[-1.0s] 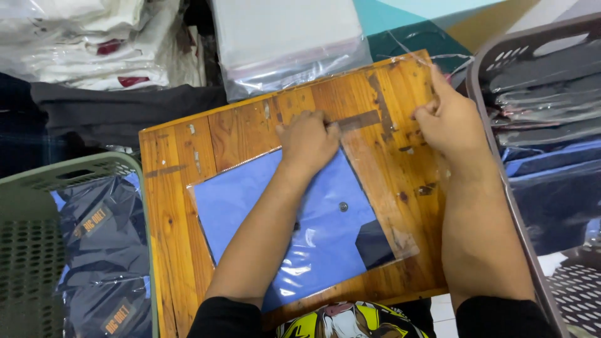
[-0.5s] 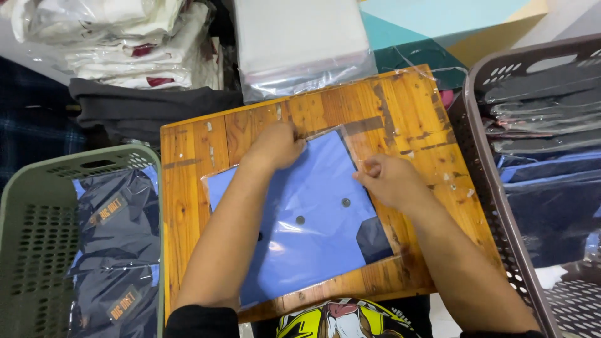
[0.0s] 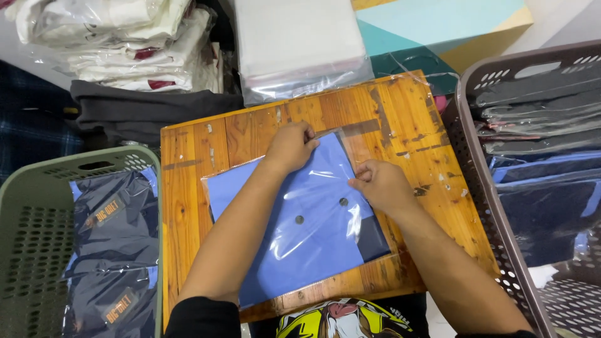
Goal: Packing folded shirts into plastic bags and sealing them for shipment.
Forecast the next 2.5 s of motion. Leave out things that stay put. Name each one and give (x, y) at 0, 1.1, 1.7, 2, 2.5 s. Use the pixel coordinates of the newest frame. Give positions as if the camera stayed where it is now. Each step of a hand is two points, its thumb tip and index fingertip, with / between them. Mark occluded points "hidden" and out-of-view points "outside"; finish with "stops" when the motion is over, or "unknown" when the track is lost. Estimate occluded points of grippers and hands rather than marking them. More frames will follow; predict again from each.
folded blue shirt in clear plastic bag: (296, 218) (293, 210) (319, 220) stops
left hand: (316, 143)/(312, 139) (236, 190)/(230, 184) (254, 198)/(244, 188) (302, 153)/(301, 137) (326, 139)/(322, 140)
right hand: (352, 185)/(357, 175) (346, 212)/(337, 202) (360, 143)/(364, 124) (327, 138)/(326, 126) (375, 115)/(375, 119)

